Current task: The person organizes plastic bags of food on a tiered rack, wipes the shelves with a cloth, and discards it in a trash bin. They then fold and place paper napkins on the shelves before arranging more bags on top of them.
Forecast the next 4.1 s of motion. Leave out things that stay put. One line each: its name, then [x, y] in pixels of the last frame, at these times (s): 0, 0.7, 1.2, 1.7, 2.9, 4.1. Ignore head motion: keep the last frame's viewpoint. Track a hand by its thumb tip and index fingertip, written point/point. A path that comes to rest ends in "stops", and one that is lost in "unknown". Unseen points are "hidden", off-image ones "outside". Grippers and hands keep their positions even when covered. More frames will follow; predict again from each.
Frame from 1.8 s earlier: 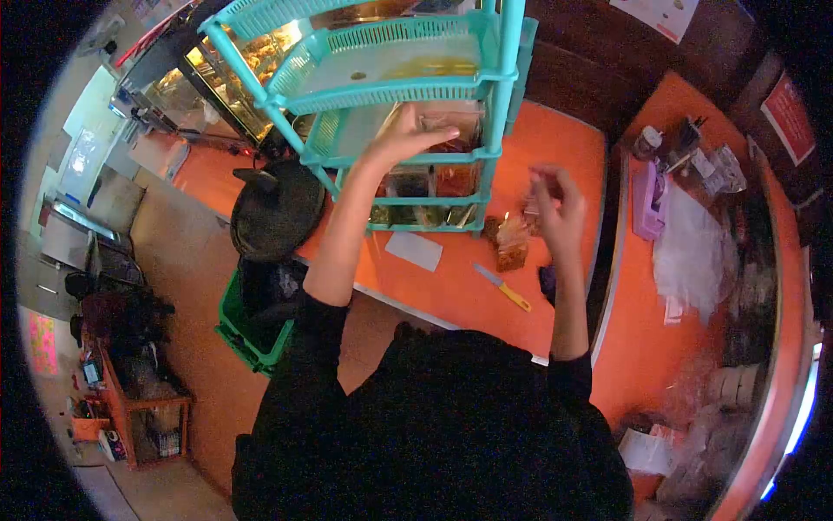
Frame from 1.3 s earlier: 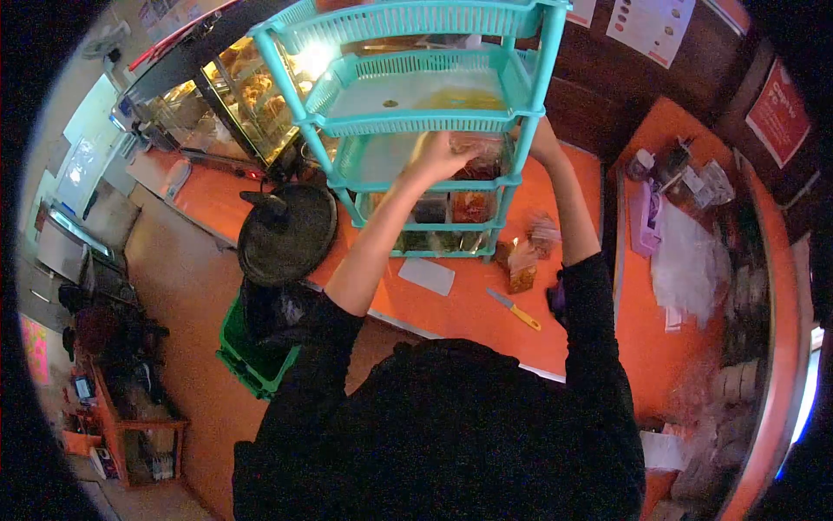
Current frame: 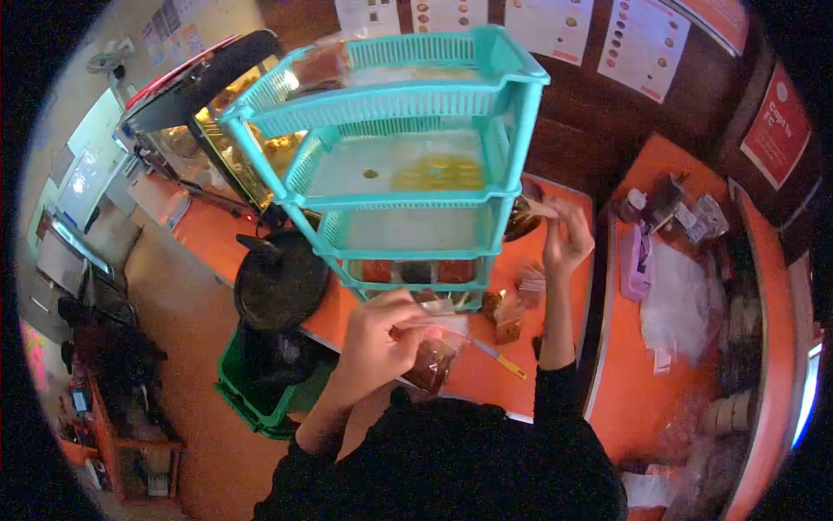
clear bag of red-brown sauce: [433, 354] [572, 232] [549, 239] [546, 250] [546, 250] hidden
clear bag of dark sauce: [525, 215] [581, 257] [576, 254] [572, 263] stops
white paper shelf liner: [406, 231] [406, 231] [406, 231] [437, 228] [354, 220] [404, 273]
left hand: [435, 328]/[427, 322] [573, 229]/[573, 221] [559, 245]/[549, 226] [517, 336]/[520, 313] [332, 287]/[311, 273] [323, 239]/[324, 221]
right hand: [553, 208]/[552, 202] [595, 253]/[593, 249] [590, 249]/[594, 239] [372, 238]/[367, 233] [348, 229]/[340, 204] [368, 283]/[365, 253]

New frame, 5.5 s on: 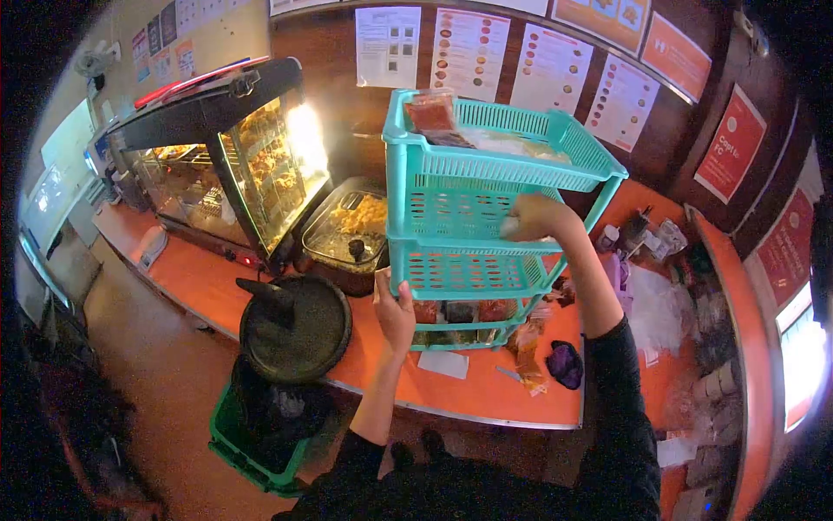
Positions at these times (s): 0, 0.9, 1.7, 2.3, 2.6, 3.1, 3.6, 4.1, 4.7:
white paper shelf liner: [509, 228] [324, 366] [282, 404] [282, 404] [282, 404] [282, 404] [282, 404] [282, 404] hidden
yellow-stained paper shelf liner: [514, 227] [330, 379] [282, 404] [282, 404] [282, 404] [282, 404] [282, 404] [282, 404] hidden
green trash bin with lid: [269, 427] [269, 427] [269, 427] [269, 427] [269, 427] [264, 436] [249, 476] [235, 497] [268, 481]
white wiping tissue: [444, 363] [444, 363] [444, 363] [444, 363] [457, 357] [308, 411] [307, 457] [359, 471] [518, 310]
left hand: [405, 280]/[392, 274] [336, 435]/[336, 433] [297, 454]/[298, 452] [351, 426]/[361, 427] [295, 500]/[301, 486] [276, 495]/[278, 487] outside outside [351, 449]/[345, 454]
right hand: [508, 240]/[513, 225] [307, 382]/[309, 354] [395, 397]/[400, 396] [447, 378]/[452, 363] [464, 372]/[472, 357] [325, 416]/[321, 404] [321, 460]/[320, 450] [363, 469]/[366, 465] [541, 328]/[540, 308]

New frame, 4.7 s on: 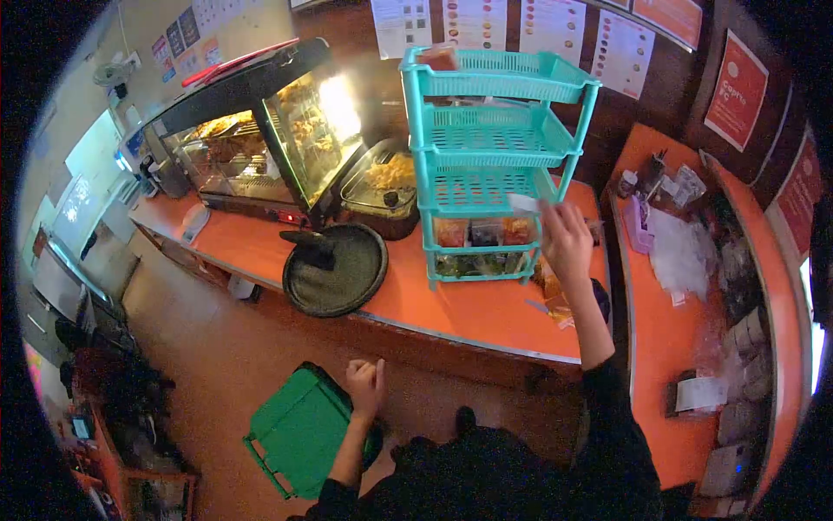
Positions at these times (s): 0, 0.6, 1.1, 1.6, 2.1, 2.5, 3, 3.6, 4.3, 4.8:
white wiping tissue: [525, 203] hidden hidden hidden [451, 211] [543, 149] [443, 148] hidden hidden hidden
left hand: [382, 370]/[376, 377] [438, 197]/[432, 173] [440, 202]/[426, 185] [442, 200]/[427, 186] [443, 212]/[431, 192] [439, 210]/[424, 179] [428, 150]/[417, 136] [439, 153]/[430, 131] [443, 153]/[431, 133] [436, 150]/[424, 140]
right hand: [549, 222]/[544, 201] [443, 177]/[449, 161] [446, 206]/[444, 193] [498, 208]/[503, 203] [453, 213]/[453, 203] [550, 169]/[547, 154] [440, 156]/[434, 156] [488, 119]/[489, 104] [531, 143]/[527, 129] [510, 133]/[515, 133]

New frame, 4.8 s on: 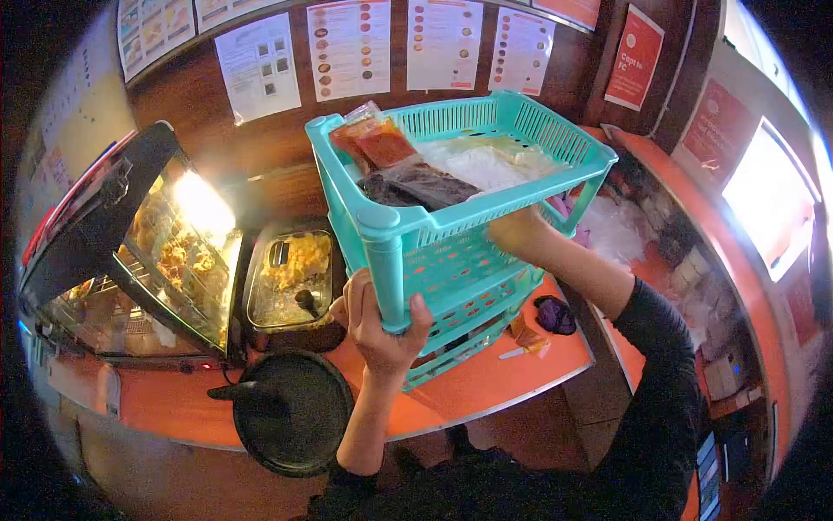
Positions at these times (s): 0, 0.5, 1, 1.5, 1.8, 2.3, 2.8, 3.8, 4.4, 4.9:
white wiping tissue: hidden hidden hidden [545, 250] hidden hidden hidden hidden [464, 276] [547, 215]
right hand: [470, 211]/[473, 206] [514, 218]/[509, 209] [411, 300]/[411, 297] [553, 246]/[552, 228] [472, 174]/[459, 151] [436, 170]/[424, 150] [371, 226]/[344, 204] [502, 231]/[506, 224] [493, 294]/[474, 286] [561, 225]/[559, 215]

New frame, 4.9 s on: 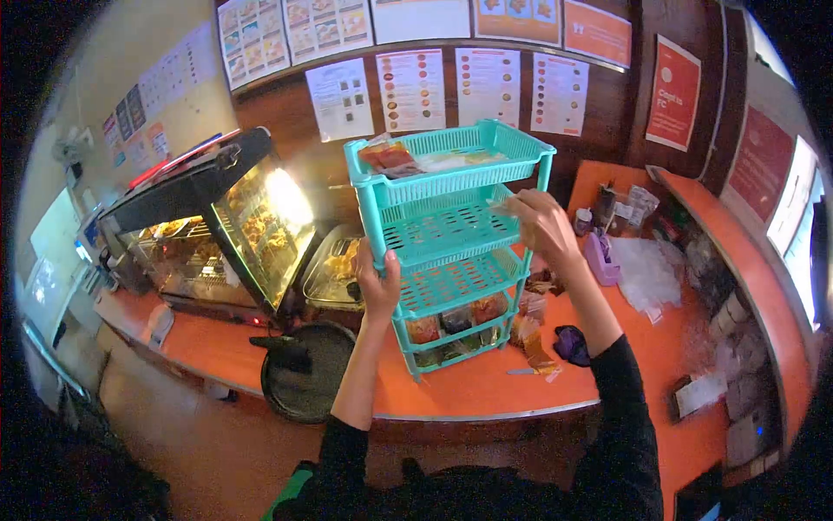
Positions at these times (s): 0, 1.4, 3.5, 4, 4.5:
white wiping tissue: [502, 207] [561, 358] hidden hidden hidden
left hand: [390, 253]/[384, 246] [380, 489]/[386, 487] unknown
right hand: [518, 217]/[512, 207] [561, 353]/[552, 340] unknown

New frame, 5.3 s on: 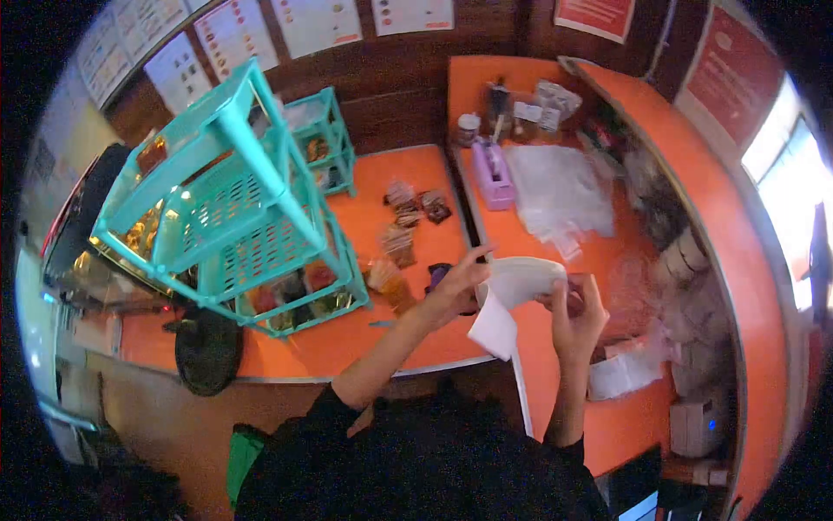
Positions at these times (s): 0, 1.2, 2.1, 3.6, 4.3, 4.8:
white paper napkin: [518, 280] [322, 346] [247, 361] [305, 357] [292, 355] [214, 355]
white paper napkin: [495, 326] [342, 330] stops
left hand: [485, 271]/[491, 254] [318, 355]/[308, 348] [243, 360]/[253, 350] [309, 371]/[307, 368] [313, 364]/[313, 360] [201, 358]/[206, 358]
right hand: [559, 285]/[560, 287] [335, 338]/[336, 328] [266, 355]/[270, 346] [321, 349]/[312, 337] [303, 359]/[301, 350] [230, 364]/[232, 351]

